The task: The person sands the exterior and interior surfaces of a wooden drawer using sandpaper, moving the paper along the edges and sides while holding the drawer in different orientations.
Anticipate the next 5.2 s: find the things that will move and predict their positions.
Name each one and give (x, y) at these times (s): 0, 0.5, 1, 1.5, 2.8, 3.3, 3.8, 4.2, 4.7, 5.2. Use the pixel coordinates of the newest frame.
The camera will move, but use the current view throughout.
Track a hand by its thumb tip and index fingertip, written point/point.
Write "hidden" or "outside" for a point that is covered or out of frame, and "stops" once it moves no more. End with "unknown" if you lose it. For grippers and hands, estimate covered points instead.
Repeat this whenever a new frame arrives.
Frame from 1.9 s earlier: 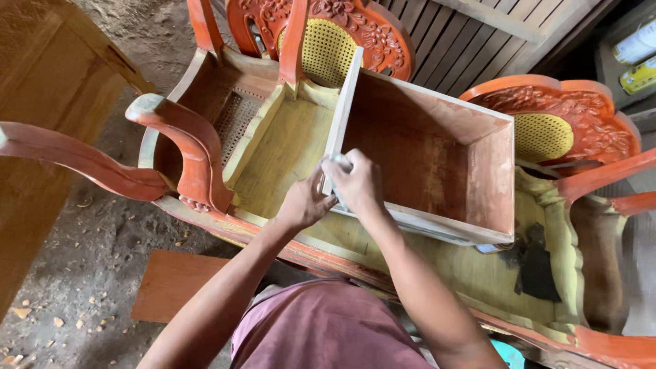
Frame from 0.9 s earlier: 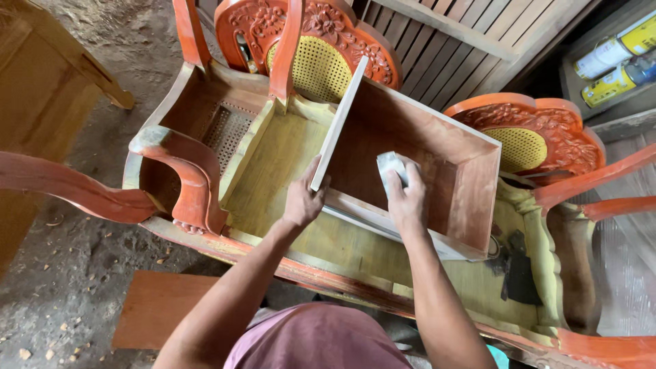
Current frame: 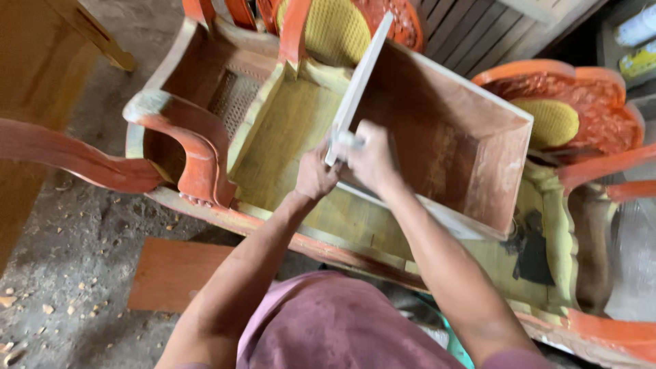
wooden drawer: (430, 138) (435, 137) (438, 143) (436, 142) (438, 138) (438, 138) (430, 156) (448, 152) (452, 148) (447, 150)
folded sandpaper: (343, 145) (339, 151) (364, 98) (337, 155) (354, 109) (369, 181) (354, 182) (358, 118) (352, 147) hidden
left hand: (341, 161)/(337, 124) (340, 156)/(336, 122) (340, 157)/(337, 124) (345, 160)/(336, 123) (339, 193)/(323, 174) (325, 267)/(324, 258) (347, 172)/(328, 137) (343, 158)/(340, 129) (343, 161)/(344, 146) (334, 151)/(336, 148)
right hand: (341, 143)/(363, 150) (337, 141)/(354, 141) (363, 100)/(378, 104) (340, 162)/(334, 148) (350, 125)/(344, 106) (368, 193)/(364, 174) (358, 198)/(355, 177) (357, 135)/(350, 121) (368, 148)/(355, 129) (370, 166)/(354, 157)

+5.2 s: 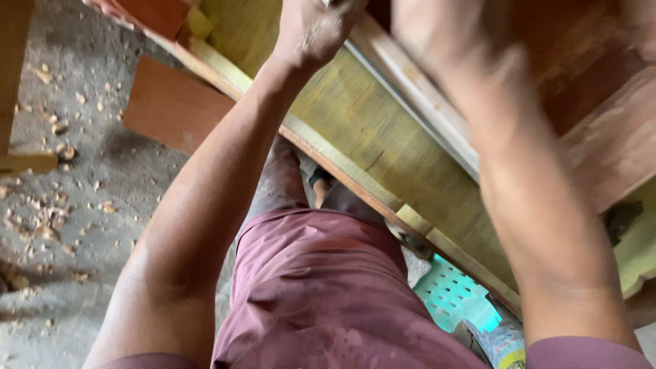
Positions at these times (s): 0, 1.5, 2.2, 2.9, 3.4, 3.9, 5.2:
wooden drawer: (543, 67) (557, 8) (553, 24) (558, 13) (545, 5) (528, 16) (515, 105)
folded sandpaper: hidden outside outside (384, 54) (380, 48) (423, 108) (646, 3)
left hand: outside (354, 13)/outside (349, 12)/outside outside outside outside outside
right hand: (364, 43)/(330, 7) outside outside (391, 76)/(386, 48) (392, 73)/(374, 41) (406, 98)/(413, 72) (545, 60)/outside

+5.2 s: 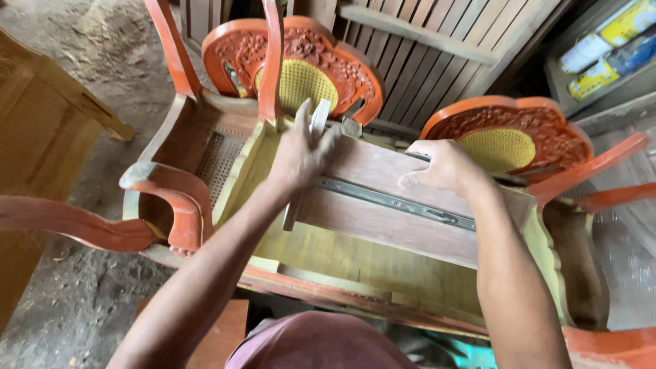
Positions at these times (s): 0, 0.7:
wooden drawer: (405, 200) (398, 173)
folded sandpaper: (418, 156) (382, 148)
left hand: (335, 140)/(310, 108) (319, 152)/(303, 123)
right hand: (404, 182)/(408, 157) (372, 153)/(358, 139)

